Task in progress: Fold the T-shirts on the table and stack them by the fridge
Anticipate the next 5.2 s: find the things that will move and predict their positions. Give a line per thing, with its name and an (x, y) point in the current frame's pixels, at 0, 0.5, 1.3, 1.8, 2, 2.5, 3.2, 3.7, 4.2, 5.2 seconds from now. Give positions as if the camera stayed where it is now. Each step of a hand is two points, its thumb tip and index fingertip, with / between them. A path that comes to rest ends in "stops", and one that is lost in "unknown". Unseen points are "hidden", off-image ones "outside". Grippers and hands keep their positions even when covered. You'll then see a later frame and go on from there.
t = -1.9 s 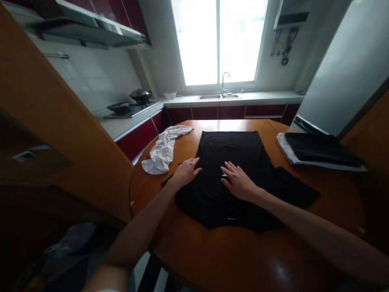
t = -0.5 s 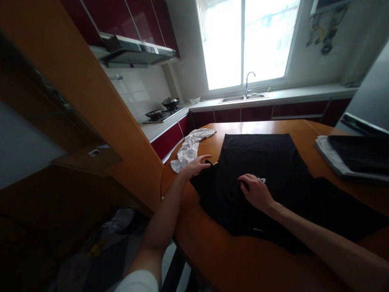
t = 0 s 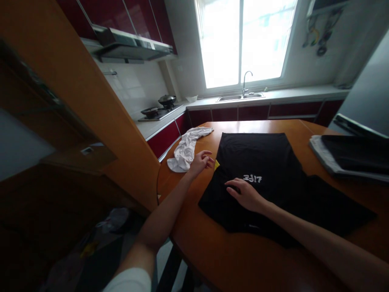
left hand: (211, 158)/(213, 155) (228, 176)/(230, 167) (226, 166)/(230, 161) (230, 169)/(232, 169) (229, 168)/(230, 165) (231, 171)/(231, 161) (221, 165)/(226, 162) (225, 170)/(231, 167) (230, 183)/(237, 172) (216, 158)/(218, 159)
right hand: (228, 188)/(224, 184) (232, 188)/(227, 189) (234, 193)/(226, 192) (226, 208)/(218, 196) (225, 209)/(218, 196) (227, 206)/(218, 200) (227, 214)/(217, 197) (228, 205)/(222, 204) (229, 202)/(229, 208) (234, 199)/(231, 196)

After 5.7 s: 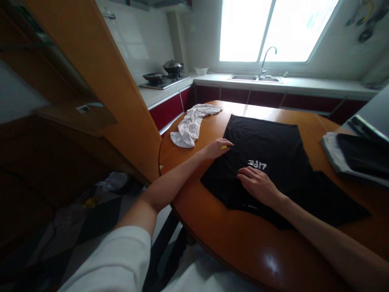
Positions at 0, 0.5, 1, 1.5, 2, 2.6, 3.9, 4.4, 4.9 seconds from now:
black T-shirt with yellow and white print: (260, 160) (260, 160) (260, 159) (260, 159) (260, 159) (260, 159) (260, 159) (260, 159) (251, 156)
left hand: (231, 149)/(235, 147) (235, 156)/(240, 157) (234, 155)/(241, 154) (236, 161)/(243, 154) (236, 161)/(243, 154) (235, 153)/(242, 151) (237, 160)/(242, 153) stops
right hand: (242, 179)/(236, 180) (245, 176)/(238, 175) (246, 177)/(241, 178) (220, 191)/(215, 175) (200, 213)/(200, 185) (213, 188)/(226, 171) (210, 188)/(227, 169) (242, 176)/(247, 176) (354, 198)/(360, 198)

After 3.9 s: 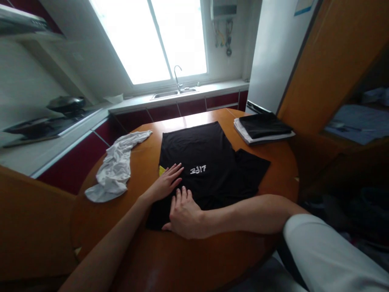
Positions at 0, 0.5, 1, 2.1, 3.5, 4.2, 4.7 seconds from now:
left hand: (181, 179)/(185, 168) (182, 178)/(185, 168) (182, 178)/(185, 167) (182, 179)/(186, 168) (216, 179)/(220, 178) (215, 187)/(218, 188) (156, 164)/(161, 162)
right hand: (161, 229)/(174, 195) (181, 197)/(190, 192) (264, 158)/(267, 156) (215, 156)/(217, 159) (239, 189)/(229, 174) (222, 161)/(221, 151) (218, 159)/(217, 156)

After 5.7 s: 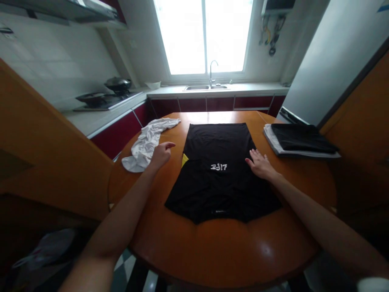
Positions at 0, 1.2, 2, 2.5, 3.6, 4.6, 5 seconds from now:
left hand: (170, 148)/(176, 145) (204, 166)/(204, 156) (206, 169)/(207, 159) (210, 173)/(212, 160) (210, 174)/(211, 162) (209, 174)/(211, 162) (205, 202)/(207, 178)
right hand: (245, 159)/(248, 151) (240, 162)/(242, 153) (236, 167)/(236, 156) (233, 169)/(232, 156) (232, 171)/(231, 159) (231, 171)/(231, 159) (235, 196)/(233, 178)

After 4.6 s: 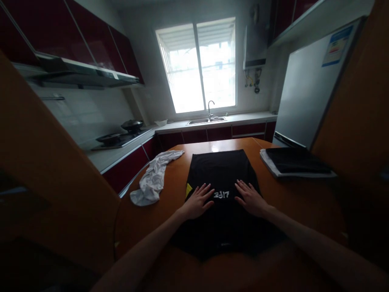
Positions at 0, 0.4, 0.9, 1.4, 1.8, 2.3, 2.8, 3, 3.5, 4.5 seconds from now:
black T-shirt with yellow and white print: (221, 191) (221, 191) (221, 191) (221, 191) (222, 191) (223, 194) (224, 203) (225, 193) (225, 188) (223, 187)
left hand: (214, 203)/(216, 190) (212, 234)/(212, 208) (200, 257)/(213, 240) (182, 241)/(196, 234) (180, 243)/(194, 239) (179, 247)/(195, 245) (179, 229)/(183, 234) (191, 197)/(189, 200) (194, 186)/(192, 186) (195, 186)/(194, 186)
right hand: (236, 198)/(234, 185) (242, 226)/(238, 206) (257, 253)/(243, 235) (277, 236)/(260, 230) (280, 239)/(263, 233) (284, 243)/(266, 241) (278, 221)/(276, 226) (259, 193)/(260, 194) (250, 180)/(251, 181) (249, 178)/(249, 180)

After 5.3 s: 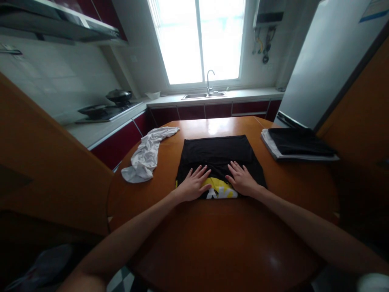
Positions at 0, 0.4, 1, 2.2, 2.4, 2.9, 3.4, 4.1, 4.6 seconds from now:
left hand: (211, 185)/(212, 171) (211, 186)/(212, 172) (196, 167)/(197, 160) (207, 179)/(207, 165) (214, 190)/(218, 175) (213, 187)/(217, 177) (189, 163)/(191, 161) (185, 166)/(183, 167) (184, 165)/(184, 167)

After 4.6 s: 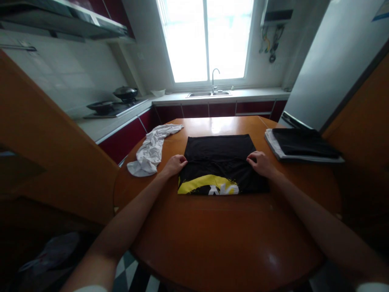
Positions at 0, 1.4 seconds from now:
left hand: (187, 162)/(186, 163) (207, 174)/(207, 162)
right hand: (248, 159)/(247, 160) (231, 168)/(232, 159)

